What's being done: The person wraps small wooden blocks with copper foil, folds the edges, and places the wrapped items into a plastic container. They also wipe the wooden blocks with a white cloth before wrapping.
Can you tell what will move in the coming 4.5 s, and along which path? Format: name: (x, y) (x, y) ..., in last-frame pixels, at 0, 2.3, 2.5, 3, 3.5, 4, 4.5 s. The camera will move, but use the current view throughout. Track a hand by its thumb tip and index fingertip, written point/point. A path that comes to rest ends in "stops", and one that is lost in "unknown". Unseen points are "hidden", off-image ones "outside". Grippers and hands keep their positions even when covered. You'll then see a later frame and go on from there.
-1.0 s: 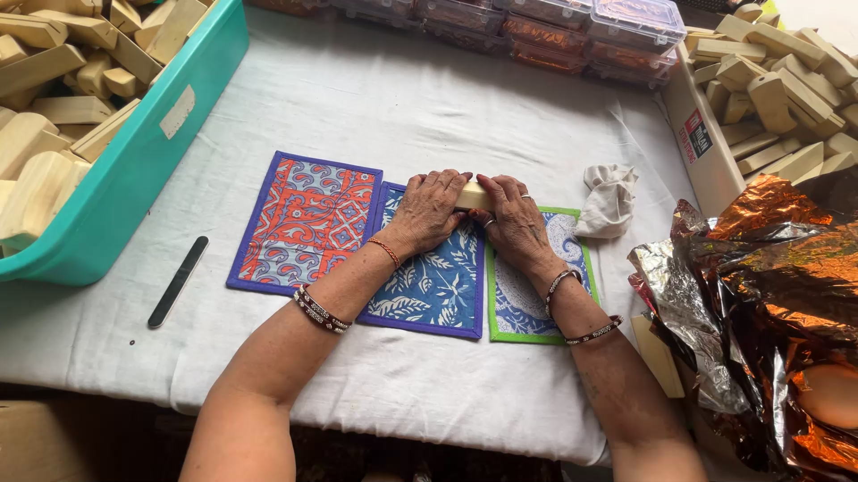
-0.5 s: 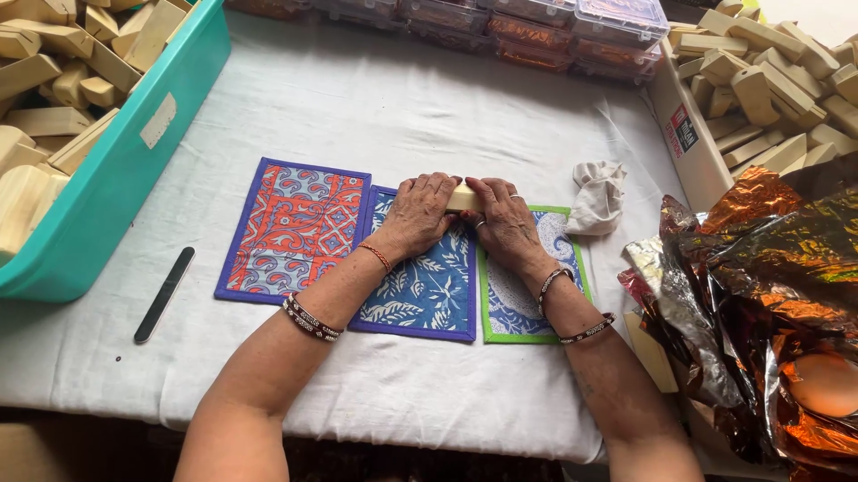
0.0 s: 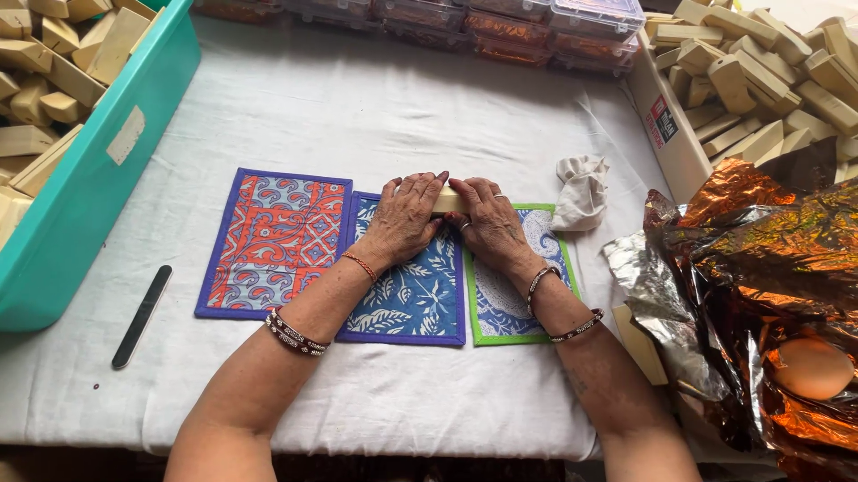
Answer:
pale wooden block: (446, 201) (450, 199) (452, 197) (452, 200) (453, 198) (455, 202) (432, 171)
copper foil sheet: hidden hidden hidden hidden (779, 231) (774, 284) (531, 184)
left hand: (441, 222)/(443, 173) (440, 221)/(441, 178) (441, 221)/(442, 178) (441, 221)/(443, 178) (442, 221)/(443, 178) (443, 222)/(444, 179) (429, 192)/(415, 154)

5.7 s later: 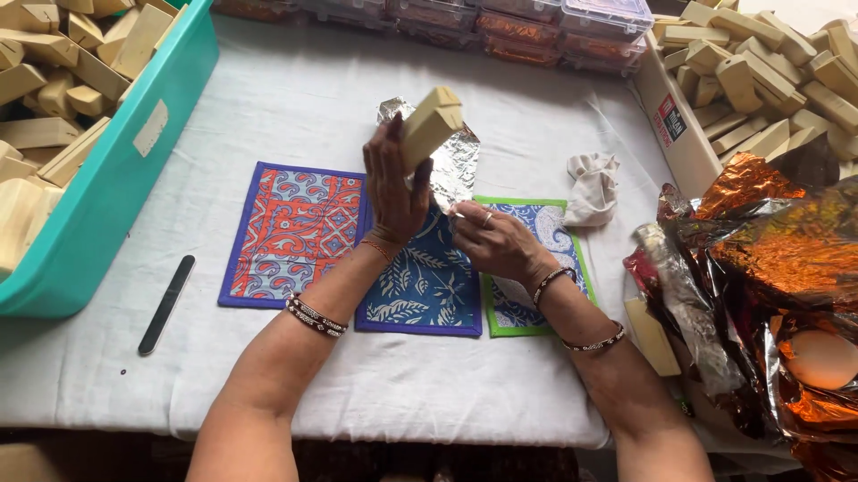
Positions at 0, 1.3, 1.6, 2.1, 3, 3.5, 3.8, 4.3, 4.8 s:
pale wooden block: (426, 129) (468, 147) (476, 169) (469, 192) (467, 187) (472, 188) hidden hidden hidden
copper foil sheet: (445, 161) (455, 113) (453, 129) (468, 142) (465, 146) (464, 148) (455, 158) stops
left hand: (428, 155)/(397, 118) (466, 177)/(453, 131) (469, 193)/(464, 151) (463, 213)/(471, 163) (449, 199)/(457, 185) (458, 188)/(455, 179) (449, 176)/(443, 178) (475, 198)/(475, 183) (469, 206)/(466, 173)
right hand: (467, 232)/(462, 235) (490, 196)/(490, 189) (474, 210)/(475, 205) (484, 191)/(486, 167) (479, 195)/(478, 178) (479, 205)/(477, 179) (479, 194)/(476, 184) (487, 179)/(481, 182) (525, 168)/(527, 158)

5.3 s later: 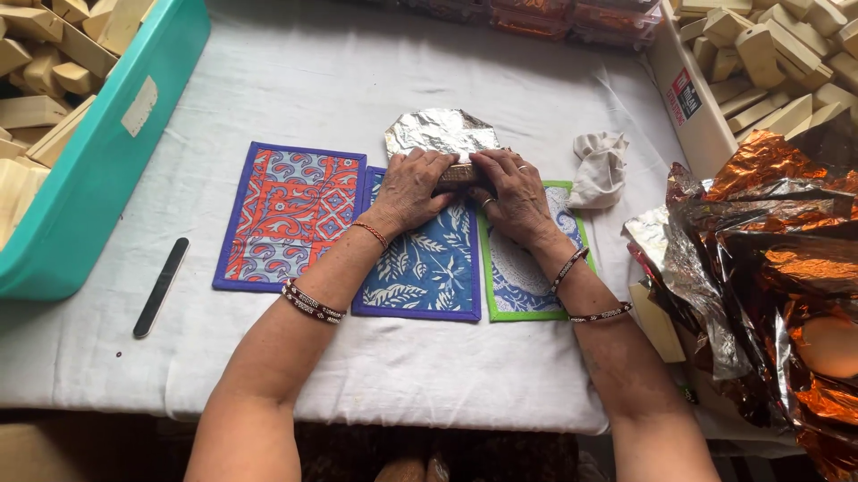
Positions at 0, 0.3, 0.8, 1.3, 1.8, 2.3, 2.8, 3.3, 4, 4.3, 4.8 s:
copper foil sheet: (445, 145) (446, 148) (447, 148) (455, 161) (469, 175) (465, 171) (466, 170) (460, 166) (464, 190) (465, 189) (455, 182)
left hand: (453, 198)/(455, 156) (446, 195)/(436, 149) (453, 192)/(454, 159) (454, 184)/(449, 174) (457, 181)/(459, 169) (463, 204)/(465, 180) (454, 204)/(461, 176) (451, 193)/(452, 162) (454, 181)/(446, 180) (461, 184)/(457, 178) (445, 198)/(451, 170)
right hand: (473, 194)/(473, 155) (476, 192)/(472, 156) (477, 187)/(478, 156) (480, 181)/(482, 170) (500, 162)/(504, 176) (484, 177)/(476, 167) (490, 170)/(490, 154) (475, 186)/(482, 161) (483, 169)/(487, 174) (487, 171)/(488, 168) (472, 201)/(474, 169)

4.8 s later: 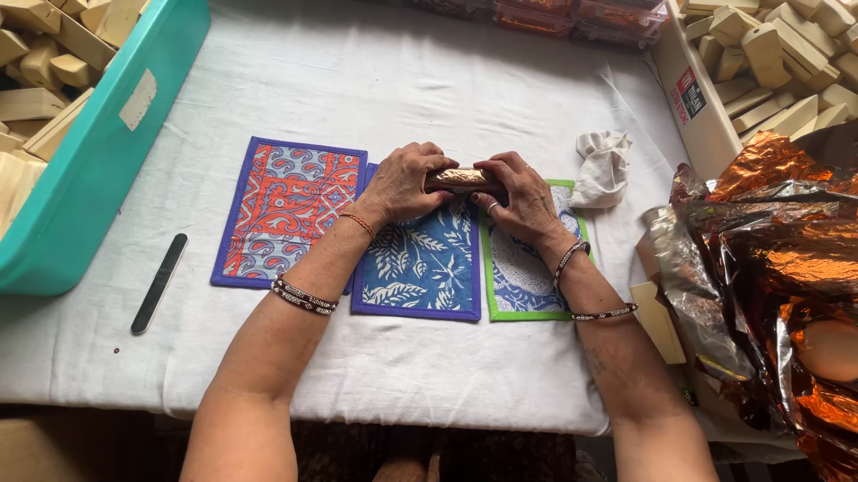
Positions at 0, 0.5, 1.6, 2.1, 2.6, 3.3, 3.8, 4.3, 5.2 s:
copper foil sheet: (459, 179) (458, 178) (455, 145) (452, 151) (447, 152) (447, 148) (448, 146) (427, 141) (456, 155)
left hand: (448, 196)/(454, 168) (450, 184)/(452, 161) (462, 165)/(436, 109) (443, 142)/(457, 145) (456, 150)/(459, 150) (460, 158)/(454, 146) (457, 154)/(451, 142) (443, 142)/(443, 143) (435, 137)/(437, 132)
right hand: (475, 199)/(477, 166) (482, 181)/(483, 167) (496, 172)/(504, 144) (481, 178)/(490, 150) (488, 183)/(492, 165) (510, 164)/(508, 158) (507, 170)/(506, 161) (465, 198)/(470, 171) (512, 165)/(504, 153)

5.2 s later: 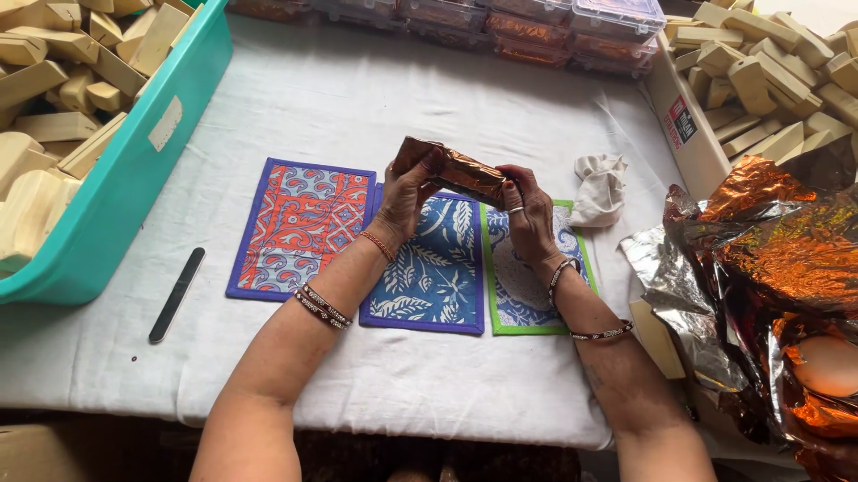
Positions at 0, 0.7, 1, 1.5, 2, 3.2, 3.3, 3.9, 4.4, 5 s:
copper foil sheet: (454, 170) (439, 168) (434, 165) (456, 146) (601, 70) (657, 144) stops
white cloth: (598, 190) (598, 190) (598, 190) (598, 190) (598, 190) (598, 190) (598, 190) (576, 170) (593, 179) (408, 215)
left hand: (434, 153)/(437, 149) (439, 161)/(452, 164) (441, 160)/(448, 161) (464, 171)/(451, 148) (500, 237)/(499, 220) (499, 240)/(499, 222) (499, 240)/(498, 222) (496, 237)/(497, 222) (495, 237)/(496, 223) (481, 241)/(485, 218)
right hand: (508, 180)/(501, 168) (475, 202)/(471, 184) (473, 201)/(466, 186) (496, 183)/(502, 158) (616, 105)/(633, 90) (697, 153)/(698, 162) (691, 139)/(688, 145) (566, 159)/(579, 161) (592, 179)/(601, 176) (413, 226)/(419, 219)

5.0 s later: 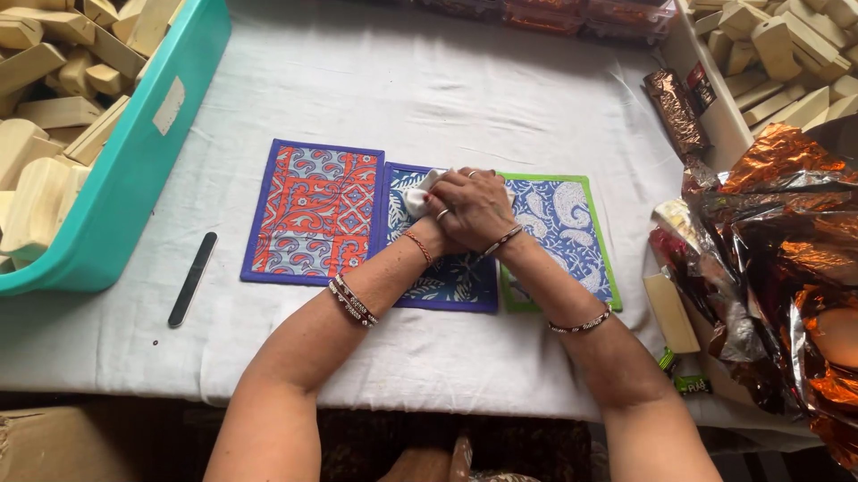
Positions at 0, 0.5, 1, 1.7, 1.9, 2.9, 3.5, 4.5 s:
white cloth: (422, 194) (479, 161) (473, 164) (473, 177) (477, 175) (474, 177) (475, 176) (487, 167)
rounded wooden block: hidden hidden hidden hidden hidden outside outside (252, 112)
pale wooden block: hidden hidden hidden hidden hidden outside outside (345, 133)
left hand: (494, 220)/(498, 196) (492, 208)/(497, 189) (502, 205)/(497, 169) (427, 165)/(414, 123) (197, 109)/(166, 72) outside outside (368, 147)/(348, 77)
right hand: (427, 206)/(432, 198) (497, 159)/(497, 160) (479, 198)/(471, 159) (482, 187)/(477, 157) (483, 185)/(481, 158) (489, 191)/(486, 164) (484, 187)/(483, 161) (484, 182)/(482, 156)

